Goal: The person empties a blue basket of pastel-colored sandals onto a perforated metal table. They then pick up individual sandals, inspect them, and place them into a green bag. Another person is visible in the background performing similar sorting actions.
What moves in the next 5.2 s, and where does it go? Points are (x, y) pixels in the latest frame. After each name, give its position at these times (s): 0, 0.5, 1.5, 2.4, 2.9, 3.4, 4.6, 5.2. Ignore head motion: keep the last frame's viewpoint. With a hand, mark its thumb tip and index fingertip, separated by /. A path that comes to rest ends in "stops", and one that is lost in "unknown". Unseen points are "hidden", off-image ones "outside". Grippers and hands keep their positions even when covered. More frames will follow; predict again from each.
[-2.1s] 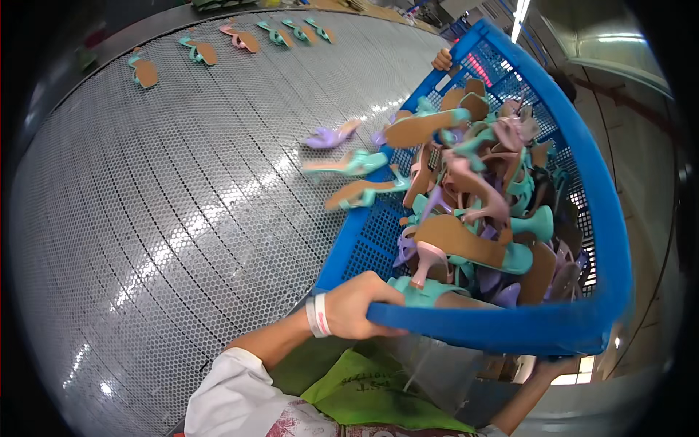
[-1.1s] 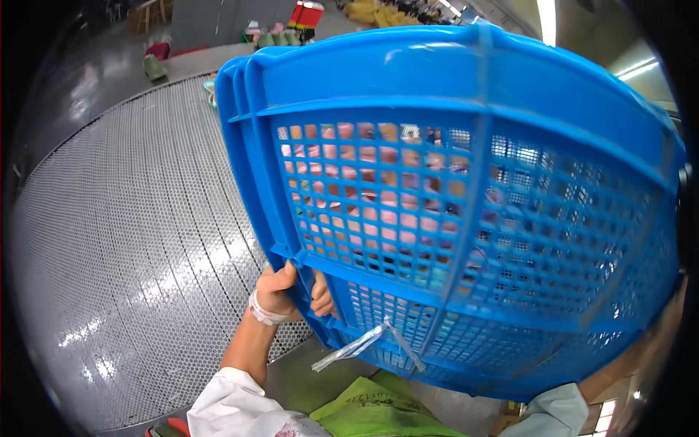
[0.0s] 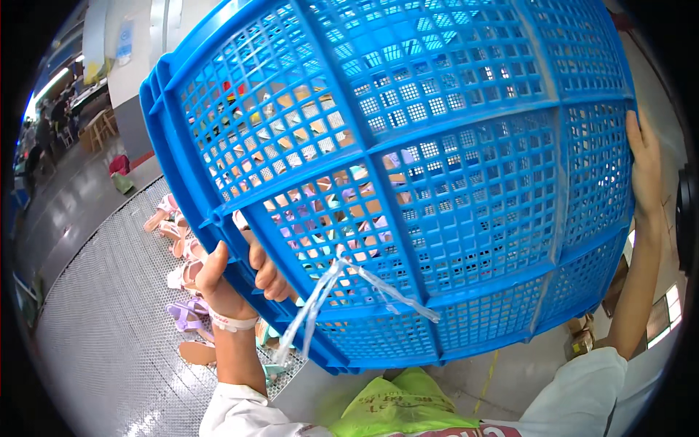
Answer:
blue plastic basket: (399, 180) (432, 191) (539, 248) (549, 325) (533, 326) (509, 335) (514, 319) (514, 319)
mint green buckle sandal: hidden hidden hidden (358, 343) (358, 343) (358, 343) (338, 353) (261, 394)
lavender heeled sandal: hidden hidden (384, 312) (384, 312) (384, 312) (384, 312) (361, 317) (238, 390)
left hand: (213, 245)/(254, 262) (386, 247)/(397, 262) (618, 326)/(603, 328) (502, 417)/(509, 411) (336, 412)/(333, 409) (290, 436)/(284, 436) (336, 360)/(319, 364) (238, 394)/(239, 392)
right hand: (628, 112)/(612, 97) (643, 230)/(634, 218) (506, 372)/(551, 361) (524, 413)/(520, 408) (500, 418)/(498, 415) (479, 392)/(479, 393) (371, 335)/(377, 317) (255, 376)/(243, 355)

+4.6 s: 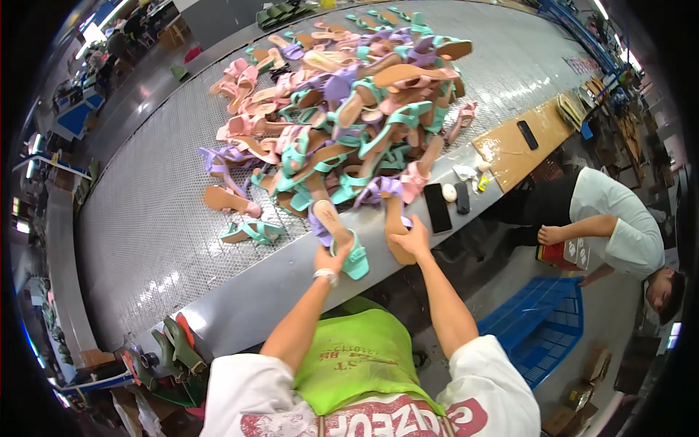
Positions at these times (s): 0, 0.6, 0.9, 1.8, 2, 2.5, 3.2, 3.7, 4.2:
heap of pastel sandals: (333, 120) (333, 120) (333, 120) (335, 116) (336, 114) (336, 121) (334, 121) (320, 127) (284, 138)
mint green buckle sandal: (342, 240) (246, 253) (230, 214) (230, 214) (230, 214) (230, 214) (230, 214) hidden hidden
lavender heeled sandal: (393, 219) (239, 248) (264, 224) hidden hidden hidden hidden hidden hidden
left hand: (344, 252)/(329, 251) (234, 251)/(237, 250) (191, 233)/(196, 233) (299, 166)/(303, 160) (285, 161)/(287, 146) (323, 155)/(311, 126) (304, 162)/(312, 135) (250, 183)/(257, 154) (217, 205)/(205, 181)
right hand: (388, 238)/(403, 222) (234, 226)/(234, 204) (389, 137)/(390, 133) (434, 80)/(431, 78) (415, 71)/(412, 69) (416, 82)/(415, 81) (412, 89)/(410, 86) (356, 94)/(364, 103) (254, 139)/(267, 138)

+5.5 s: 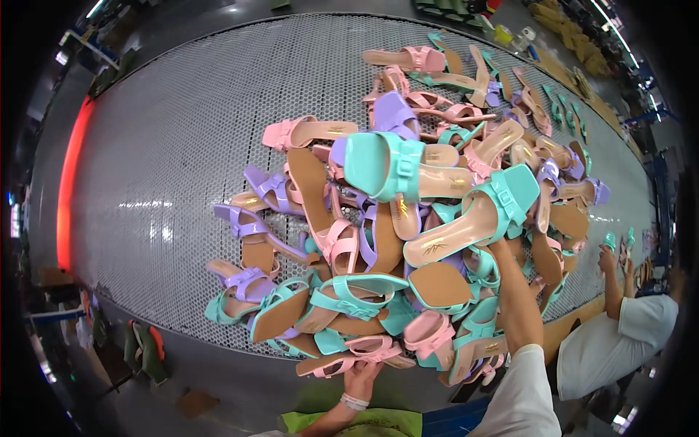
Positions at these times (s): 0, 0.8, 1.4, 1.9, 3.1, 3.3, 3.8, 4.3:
heap of pastel sandals: (404, 219) (181, 213) (161, 211) stops
pink heeled sandal: hidden hidden (495, 349) (487, 347) (298, 303) (291, 291) (266, 280) (270, 304)
left hand: (373, 364)/(363, 348) (141, 321)/(150, 305) (342, 377)/(337, 360) (455, 358)/(476, 331) (301, 333)/(282, 313) (295, 316)/(281, 302) (269, 294)/(249, 271) (389, 251)/(398, 214)
right hand: (477, 199)/(470, 193) (167, 200)/(169, 178) (495, 344)/(495, 340) (498, 312)/(511, 302) (393, 336)/(391, 329) (431, 359)/(430, 354) (488, 343)/(488, 337) (590, 234)/(590, 231)

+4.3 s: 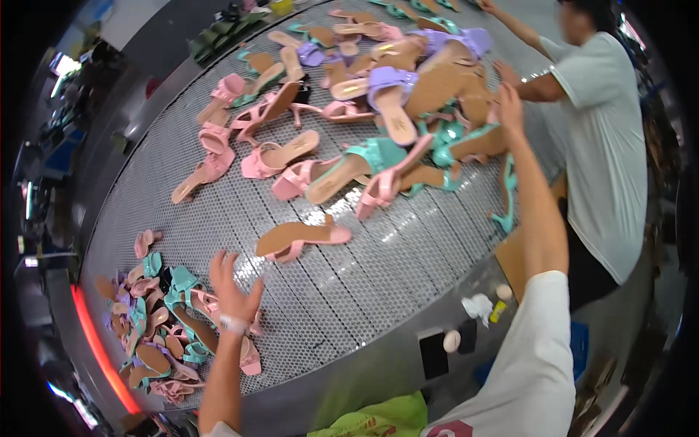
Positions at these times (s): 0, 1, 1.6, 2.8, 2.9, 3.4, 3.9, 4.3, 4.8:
heap of pastel sandals: (158, 328) (255, 257) (212, 267) (227, 264) (228, 266) (218, 271) (199, 298) (206, 284) (206, 284)
left hand: (256, 281)/(233, 255) (221, 230)/(226, 219) (190, 205)/(185, 184) (264, 336)/(258, 328) (258, 357)/(254, 350) (239, 373)/(239, 369) (235, 385)/(234, 381) (248, 394)/(248, 390) (277, 410)/(279, 404)
right hand: (495, 89)/(496, 85) (375, 146)/(393, 103) (255, 309)/(243, 286) (247, 83)/(256, 67) (232, 83)/(248, 63) (201, 160)/(200, 159) (168, 283)/(156, 284) (190, 175)/(193, 152) (311, 91)/(327, 78)

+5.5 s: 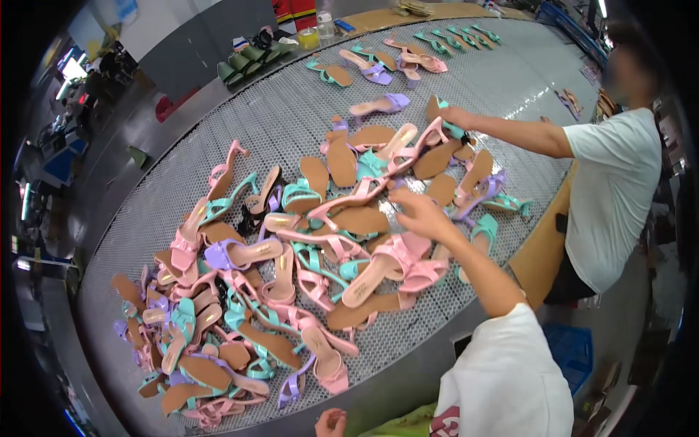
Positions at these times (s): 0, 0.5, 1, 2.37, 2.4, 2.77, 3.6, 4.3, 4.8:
lavender buckle sandal: (419, 187) (419, 187) (410, 204) outside outside outside (238, 346) stops
mint green buckle sandal: (478, 245) (478, 245) (478, 245) (478, 245) (478, 245) (478, 245) (478, 245) (469, 262) (401, 348)
left hand: (343, 418)/(340, 410) (348, 434)/(344, 428) outside outside outside outside (249, 374)/(235, 361) (256, 377)/(243, 366) (271, 392)/(251, 379)
right hand: (401, 215)/(393, 199) (455, 277)/(455, 266) (428, 221)/(435, 209) outside outside outside (457, 276)/(468, 269) (452, 283)/(461, 273) (400, 379)/(405, 356)

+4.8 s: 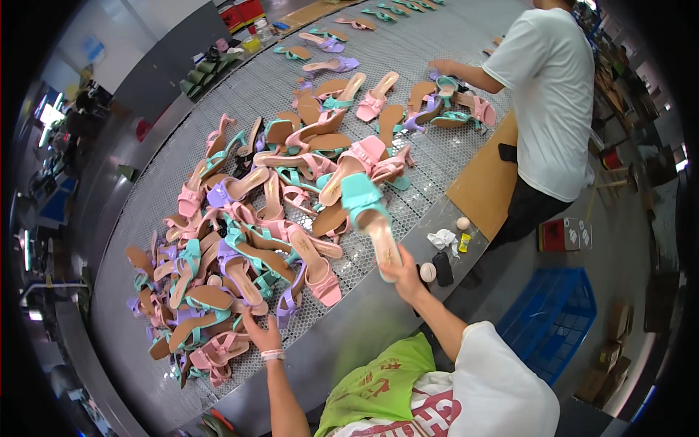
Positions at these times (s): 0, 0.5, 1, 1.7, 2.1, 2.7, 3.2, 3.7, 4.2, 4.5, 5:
mint green buckle sandal: (371, 224) (299, 302) (290, 336) (281, 340) (289, 300) (291, 84) (273, 73) stops
left hand: (270, 318)/(250, 307) (313, 342)/(304, 328) (267, 344)/(261, 325) (264, 349)/(261, 338) (309, 335)/(311, 320) (247, 286)/(232, 268) (249, 289)/(236, 280) (249, 288)/(236, 270) (268, 295)/(248, 278) (272, 309)/(255, 290) (254, 309)/(250, 302)
right hand: (381, 265)/(382, 245) (333, 345)/(324, 321) (334, 366)/(322, 346) (329, 336)/(325, 320) (320, 327)/(313, 320) (312, 88)/(307, 89) (292, 66)/(297, 71) (342, 148)/(339, 153) (312, 370)/(309, 366) (344, 338)/(344, 332) (328, 321)/(328, 316)

